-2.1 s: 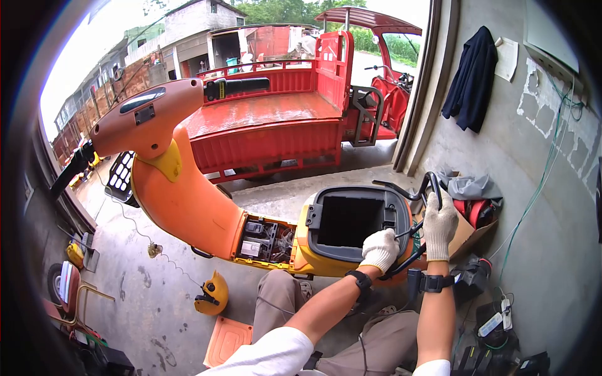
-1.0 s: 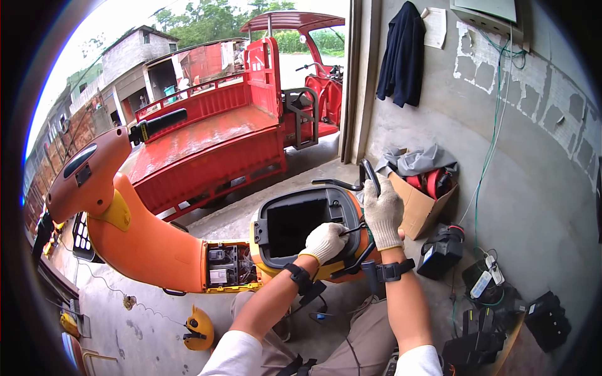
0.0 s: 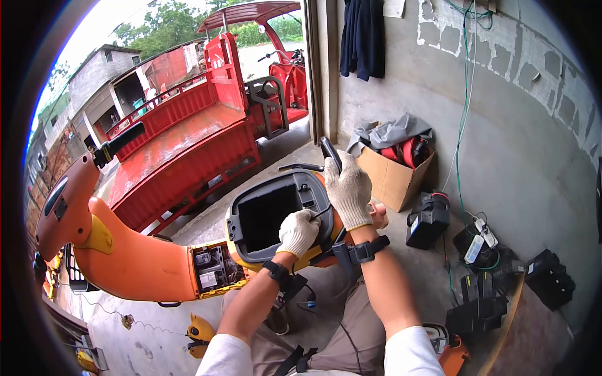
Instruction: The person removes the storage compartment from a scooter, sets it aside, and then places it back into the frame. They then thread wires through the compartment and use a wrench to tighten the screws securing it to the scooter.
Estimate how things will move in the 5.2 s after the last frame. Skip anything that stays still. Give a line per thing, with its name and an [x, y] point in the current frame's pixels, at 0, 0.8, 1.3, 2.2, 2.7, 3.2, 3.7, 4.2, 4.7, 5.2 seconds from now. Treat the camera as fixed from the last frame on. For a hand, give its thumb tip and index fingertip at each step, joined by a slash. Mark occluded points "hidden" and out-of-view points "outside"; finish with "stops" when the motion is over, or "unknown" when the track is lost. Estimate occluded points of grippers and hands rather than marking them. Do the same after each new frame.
black L-shaped wrench: [319, 213] [310, 216] [334, 241] hidden hidden hidden hidden [316, 216] stops
left hand: [319, 219]/[315, 217] [307, 212]/[292, 218] [331, 232]/[334, 241] [312, 217]/[313, 214] unknown
right hand: [331, 158]/[338, 155] [330, 159]/[338, 154] [332, 159]/[337, 155] [324, 173]/[328, 167] unknown

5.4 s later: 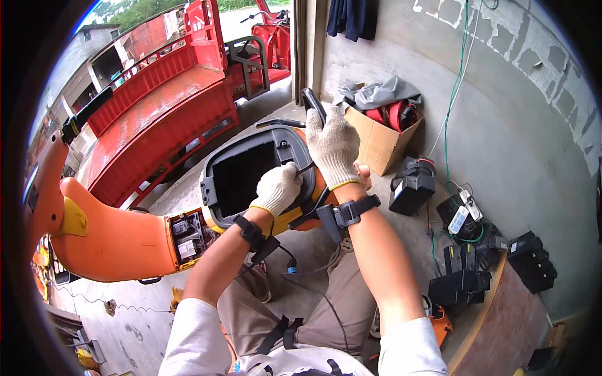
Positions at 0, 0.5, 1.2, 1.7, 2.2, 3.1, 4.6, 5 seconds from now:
black L-shaped wrench: [304, 169] [304, 169] [302, 166] [301, 168] [299, 166] [298, 166] [294, 189] [292, 186]
left hand: [299, 176]/[293, 175] [299, 177]/[293, 176] [298, 175]/[295, 175] [295, 181]/[297, 179] [297, 176]/[294, 176] [295, 176]/[294, 175] [257, 192]/[252, 205] [255, 192]/[250, 205]
right hand: [313, 109]/[321, 108] [314, 109]/[320, 108] [311, 110]/[320, 107] [311, 111]/[322, 107] [311, 110]/[324, 105] [312, 110]/[324, 104] [302, 200]/[296, 210] [300, 191]/[293, 195]

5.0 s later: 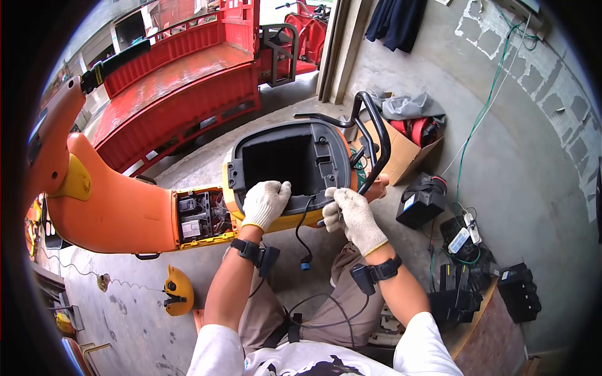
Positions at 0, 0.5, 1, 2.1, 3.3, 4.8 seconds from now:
right hand: [337, 191]/[329, 194] [334, 179]/[338, 177] [336, 176]/[336, 173] [342, 181]/[341, 178] [337, 180]/[338, 177] [334, 179]/[333, 172]

